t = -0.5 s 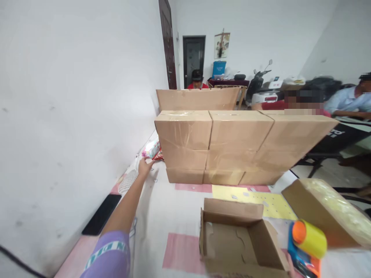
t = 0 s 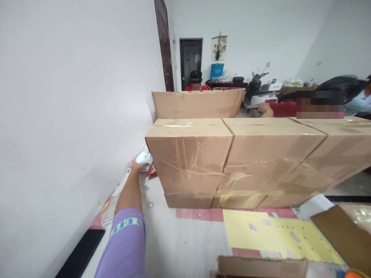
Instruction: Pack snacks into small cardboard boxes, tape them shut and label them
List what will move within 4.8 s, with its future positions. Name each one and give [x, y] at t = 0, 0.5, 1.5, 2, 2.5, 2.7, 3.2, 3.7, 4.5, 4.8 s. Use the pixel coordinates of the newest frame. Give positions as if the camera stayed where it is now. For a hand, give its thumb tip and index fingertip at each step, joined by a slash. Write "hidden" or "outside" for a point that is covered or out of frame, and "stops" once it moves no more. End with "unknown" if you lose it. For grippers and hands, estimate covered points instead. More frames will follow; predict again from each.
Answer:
pink and white snack pack: [136, 181] [109, 206] outside outside outside outside hidden hidden hidden hidden
tape dispenser with yellow tape: [356, 274] [356, 274] [356, 274] [356, 274] [356, 274] [356, 274] [356, 274] [356, 274] outside outside

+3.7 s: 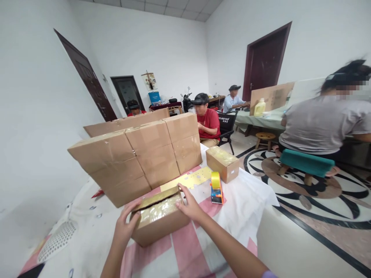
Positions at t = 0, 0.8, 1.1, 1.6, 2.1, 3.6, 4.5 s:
small cardboard box: [161, 217] [161, 220] [156, 232] [156, 232] [156, 232] [157, 219] [159, 215]
tape dispenser with yellow tape: [216, 188] [212, 194] [200, 213] [204, 202] [231, 239] [203, 190] [203, 190]
left hand: [139, 210]/[138, 199] [154, 216]/[151, 209] [184, 223]/[183, 219] [198, 246]/[205, 259] [173, 261]/[177, 265] [132, 236]/[125, 224] [136, 238]/[136, 223]
right hand: [176, 205]/[177, 184] [206, 189]/[207, 187] [201, 202]/[195, 202] [216, 195]/[205, 202] [239, 212]/[233, 219] [136, 210]/[138, 213] [133, 210]/[140, 196]

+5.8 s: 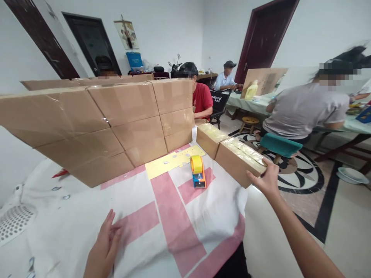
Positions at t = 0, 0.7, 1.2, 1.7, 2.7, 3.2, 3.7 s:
small cardboard box: [241, 161] [213, 137] [213, 137] [213, 137] [213, 137] hidden hidden
small cardboard box: hidden hidden [72, 154] outside [111, 191] [126, 192] [137, 192]
red snack packet: [61, 173] [61, 173] [61, 173] [61, 173] [61, 173] [61, 173] outside
left hand: [119, 229]/[113, 213] [50, 208]/[40, 201] [57, 139]/[55, 141] outside [69, 211]/[79, 203] [38, 172]/[43, 175] outside
right hand: [247, 172]/[263, 159] [174, 213]/[163, 203] unknown

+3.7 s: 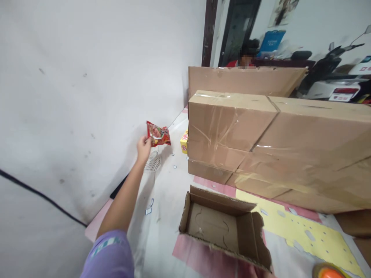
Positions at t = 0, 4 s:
tape dispenser with yellow tape: [330, 273] outside
small cardboard box: [223, 229] [239, 264]
left hand: [153, 136]/[154, 138] outside
right hand: [250, 260]/[261, 237] outside

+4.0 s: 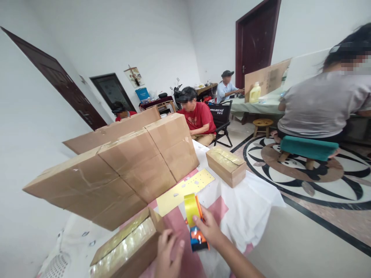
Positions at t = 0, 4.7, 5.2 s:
tape dispenser with yellow tape: [195, 221] hidden [227, 198]

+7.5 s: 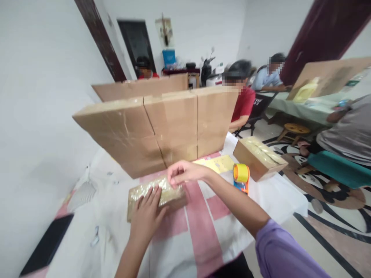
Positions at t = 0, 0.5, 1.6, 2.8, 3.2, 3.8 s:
small cardboard box: [158, 198] [157, 194] [158, 193] [167, 191] [225, 189] [289, 186]
left hand: [163, 203]/[161, 188] [164, 203]/[168, 188] [166, 203]/[171, 187] [176, 205]/[185, 192] [201, 201]/[210, 197] [208, 200]/[217, 197]
right hand: [170, 183]/[171, 182] [172, 177]/[170, 181] [169, 180]/[171, 174] [185, 216]/[194, 173] unknown

